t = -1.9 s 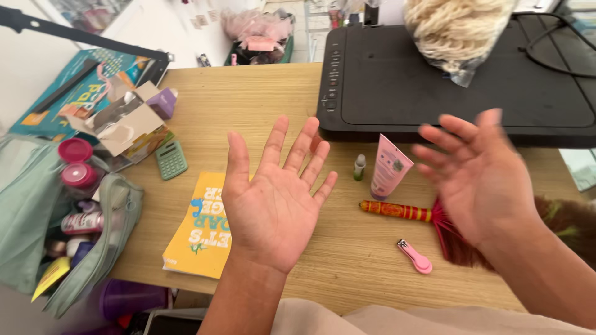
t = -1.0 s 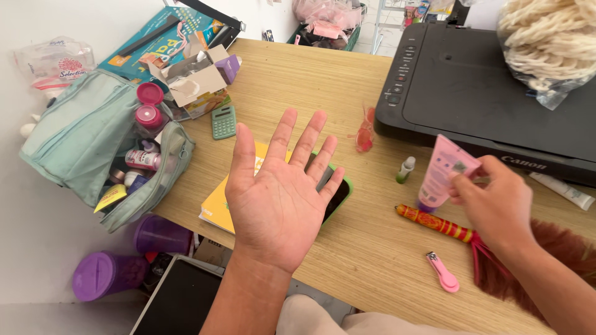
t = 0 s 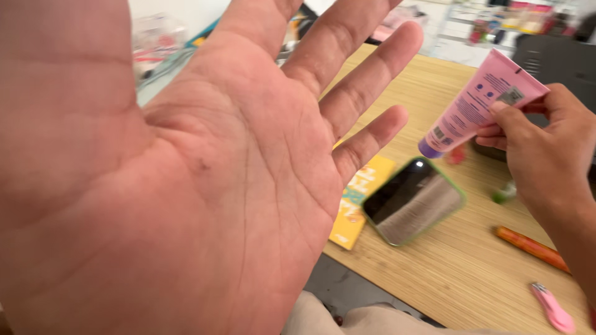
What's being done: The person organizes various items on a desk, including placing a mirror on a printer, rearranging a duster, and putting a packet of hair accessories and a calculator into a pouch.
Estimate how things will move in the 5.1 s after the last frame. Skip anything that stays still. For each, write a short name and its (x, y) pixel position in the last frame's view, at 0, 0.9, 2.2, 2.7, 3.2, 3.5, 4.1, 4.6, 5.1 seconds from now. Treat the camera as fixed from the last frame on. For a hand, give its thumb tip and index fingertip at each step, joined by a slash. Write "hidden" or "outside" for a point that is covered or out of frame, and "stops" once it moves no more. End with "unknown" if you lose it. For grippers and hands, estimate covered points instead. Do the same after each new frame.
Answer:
pink cosmetic tube: (480, 104) (247, 86) (186, 80) (173, 108) (121, 113) stops
mint green toiletry pouch: (158, 79) (158, 79) (158, 79) (158, 79) (158, 79) (158, 79) (195, 99) (209, 104) (231, 99)
left hand: outside (61, 112)/(166, 89) outside/(109, 135) (15, 170)/(121, 137) (27, 172)/(123, 144) outside/(66, 131) outside/(13, 136) outside/(5, 143) outside/(2, 149)
right hand: (498, 99)/(506, 104) (282, 84)/(289, 88) (261, 66)/(257, 67) (245, 111)/(255, 118) (243, 142)/(253, 157) (238, 136)/(240, 149) (245, 110)/(241, 109) (235, 78)/(238, 85) (247, 94)/(249, 105)

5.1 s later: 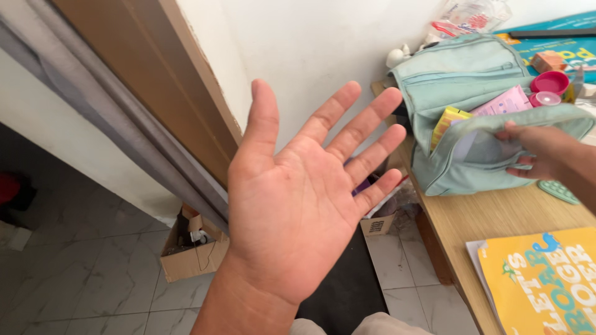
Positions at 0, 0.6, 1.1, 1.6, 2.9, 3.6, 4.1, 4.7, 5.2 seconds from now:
mint green toiletry pouch: (480, 116) outside stops
left hand: (254, 87)/(364, 85) (285, 83)/(398, 84) (288, 85)/(395, 79) (363, 86)/(461, 80) unknown
right hand: (509, 124)/(497, 136) (542, 126)/(534, 154) unknown

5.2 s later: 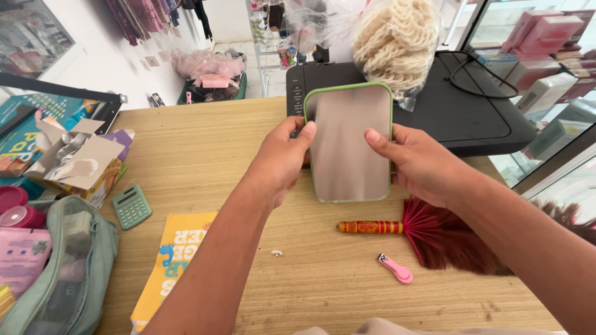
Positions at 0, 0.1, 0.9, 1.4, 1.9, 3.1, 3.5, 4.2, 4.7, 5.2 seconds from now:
green-framed mirror: (349, 143) (348, 141) (335, 117) (334, 112) stops
plastic bag of cream yarn: (395, 47) (395, 47) (395, 47) (395, 47) (395, 47) (519, 43) (509, 52) (460, 58) (493, 43) (490, 47)
left hand: (312, 127)/(315, 131) (312, 116)/(318, 121) (298, 113)/(301, 123) (304, 117)/(307, 130) (299, 116)/(304, 129) (363, 110)/(363, 125) (364, 119)/(362, 135) stops
right hand: (369, 133)/(358, 143) (372, 132)/(364, 138) (354, 121)/(355, 120) (352, 117)/(364, 110) (372, 88)/(410, 56) (530, 61)/(569, 46) (538, 91)/(556, 91) (459, 118)/(486, 41) (503, 41)/(515, 43) (521, 44)/(544, 51)

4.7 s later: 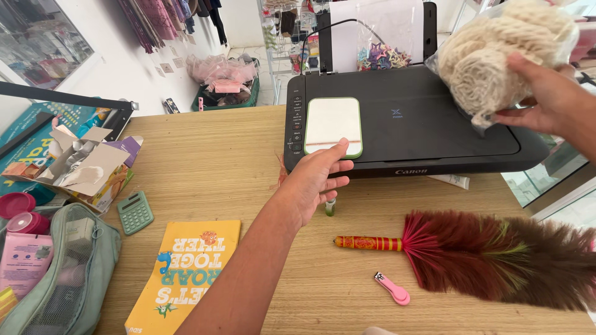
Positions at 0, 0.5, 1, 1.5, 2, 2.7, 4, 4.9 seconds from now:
feather duster: (475, 254) (475, 254) (477, 258) (485, 250) (495, 242) (502, 240) outside outside
small green bottle with white cap: (330, 207) (330, 207) (330, 207) (330, 207) (325, 198) (331, 206) (527, 119) (524, 122)
left hand: (345, 140)/(347, 155) (349, 142)/(351, 155) (316, 174)/(317, 183) (332, 207)/(335, 197) (335, 212)/(334, 197) (330, 209)/(340, 201) (541, 118)/(537, 98) (540, 107)/(551, 67)
right hand: (511, 57)/(526, 58) (530, 62)/(557, 68) (379, 260)/(390, 242) (396, 244)/(401, 244) (417, 226)/(416, 231) (427, 230)/(425, 234) (575, 231)/(553, 237) outside/(588, 249)

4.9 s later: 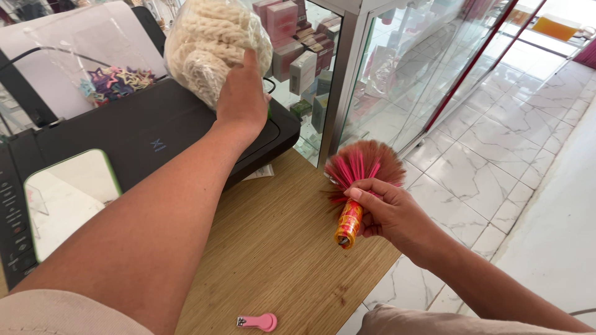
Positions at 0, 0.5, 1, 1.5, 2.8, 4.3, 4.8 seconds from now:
feather duster: (363, 177) (347, 176) (334, 219) (296, 301) (308, 250) stops
small green bottle with white cap: (268, 110) (262, 91) (255, 109) (255, 109) (255, 109) hidden hidden
pink nail clipper: (258, 322) (258, 322) (258, 322) (258, 322) (256, 156) (256, 122) (256, 122)
left hand: (265, 96)/(252, 61) (263, 96)/(250, 70) (147, 215)/(116, 188) unknown
right hand: (355, 189)/(346, 198) (344, 184)/(335, 191) (327, 247)/(334, 252) outside (252, 166)/(265, 164) (299, 200)/(299, 185) (303, 194)/(314, 190)

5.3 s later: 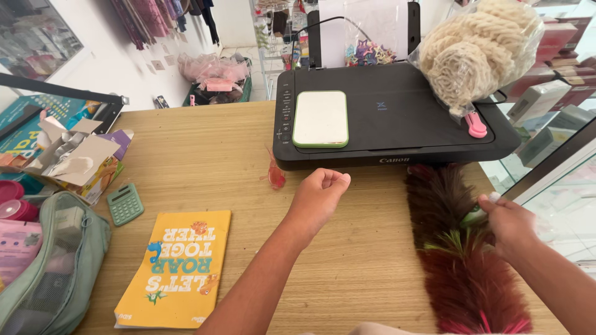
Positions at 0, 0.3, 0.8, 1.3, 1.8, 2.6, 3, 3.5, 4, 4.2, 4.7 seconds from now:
feather duster: (461, 265) (461, 265) (461, 265) (461, 265) (461, 265) (461, 265) (453, 271) (404, 291) (388, 268) (392, 258) (392, 258)
small green bottle with white cap: (479, 213) (481, 196) (496, 149) (511, 100) (490, 101) (475, 109) stops
left hand: (348, 175)/(344, 182) (348, 174)/(345, 182) (338, 175)/(335, 183) (322, 172)/(320, 180) (323, 170)/(321, 178) (319, 185)/(317, 193) (306, 221)/(306, 226) (276, 269)/(279, 267) (289, 236)/(291, 238) (296, 209)/(296, 213) (314, 168)/(312, 176)
right hand: (478, 199)/(484, 208) (479, 184)/(491, 188) (499, 137)/(511, 140) (515, 92)/(519, 93) (493, 89)/(513, 84) (474, 182)/(503, 173) (465, 315)/(466, 276) outside/(412, 287) (422, 312)/(391, 271) (416, 227)/(421, 229) (432, 194)/(427, 178)

